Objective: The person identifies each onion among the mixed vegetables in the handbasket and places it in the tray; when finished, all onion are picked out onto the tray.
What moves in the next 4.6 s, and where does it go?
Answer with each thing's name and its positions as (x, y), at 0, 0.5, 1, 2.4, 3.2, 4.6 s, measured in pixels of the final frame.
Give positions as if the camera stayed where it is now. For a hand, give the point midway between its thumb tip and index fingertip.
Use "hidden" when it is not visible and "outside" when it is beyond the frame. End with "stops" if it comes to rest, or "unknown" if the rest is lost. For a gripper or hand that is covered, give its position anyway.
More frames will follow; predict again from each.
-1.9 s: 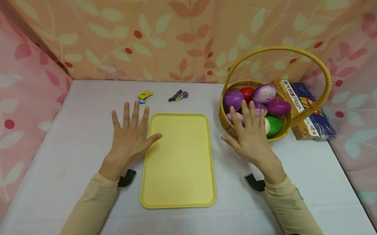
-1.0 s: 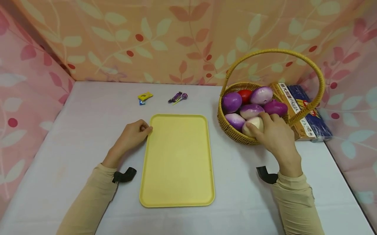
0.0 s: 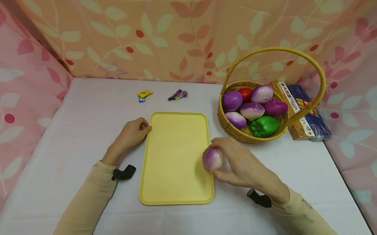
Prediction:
large white and purple onion: (214, 159) (204, 181) (195, 184) (198, 189) stops
white and purple onion: (252, 111) (252, 111) (252, 111) (249, 110) (212, 135) (200, 159)
right hand: (212, 158) (200, 183) (192, 189) (248, 109) (212, 133) (199, 155)

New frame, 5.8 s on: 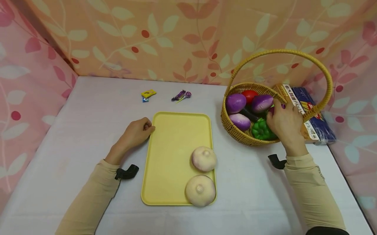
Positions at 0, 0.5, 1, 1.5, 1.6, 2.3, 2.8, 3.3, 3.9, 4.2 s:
small magenta onion: (279, 110) (264, 107) (204, 131) (203, 137) (202, 137) (202, 137) (203, 136) stops
dark purple and white onion: (262, 103) (262, 103) (262, 103) (262, 103) (262, 103) (262, 103) (262, 103) (262, 103) (263, 108) (247, 106)
right hand: (274, 105) (262, 101) (203, 131) (201, 136) (201, 136) (202, 138) (202, 137) (251, 101) (262, 104) (244, 107)

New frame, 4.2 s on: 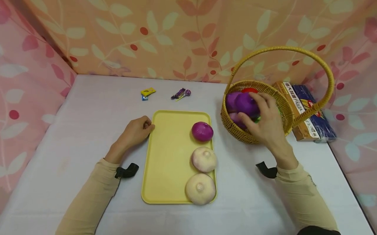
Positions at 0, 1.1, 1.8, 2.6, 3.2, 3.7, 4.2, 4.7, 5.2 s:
dark purple and white onion: (248, 104) (178, 184) (178, 188) stops
purple onion: (233, 101) (233, 101) (233, 101) (233, 101) (235, 102) (235, 99) (183, 146) (180, 157) (181, 160)
right hand: (244, 105) (176, 190) (175, 195) (205, 129) (234, 102) (235, 100) (184, 149) (180, 159) (180, 163)

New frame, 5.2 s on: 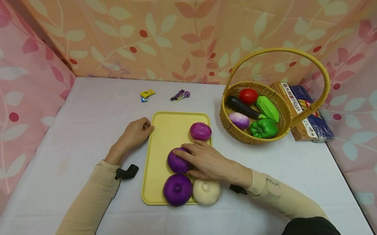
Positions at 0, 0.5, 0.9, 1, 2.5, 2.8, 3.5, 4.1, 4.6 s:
purple and white onion: (239, 121) (239, 121) (239, 121) hidden (199, 114) (185, 126) (182, 134) stops
right hand: (180, 164) (180, 163) (199, 133) (217, 117) (200, 114) (184, 128) (179, 135) stops

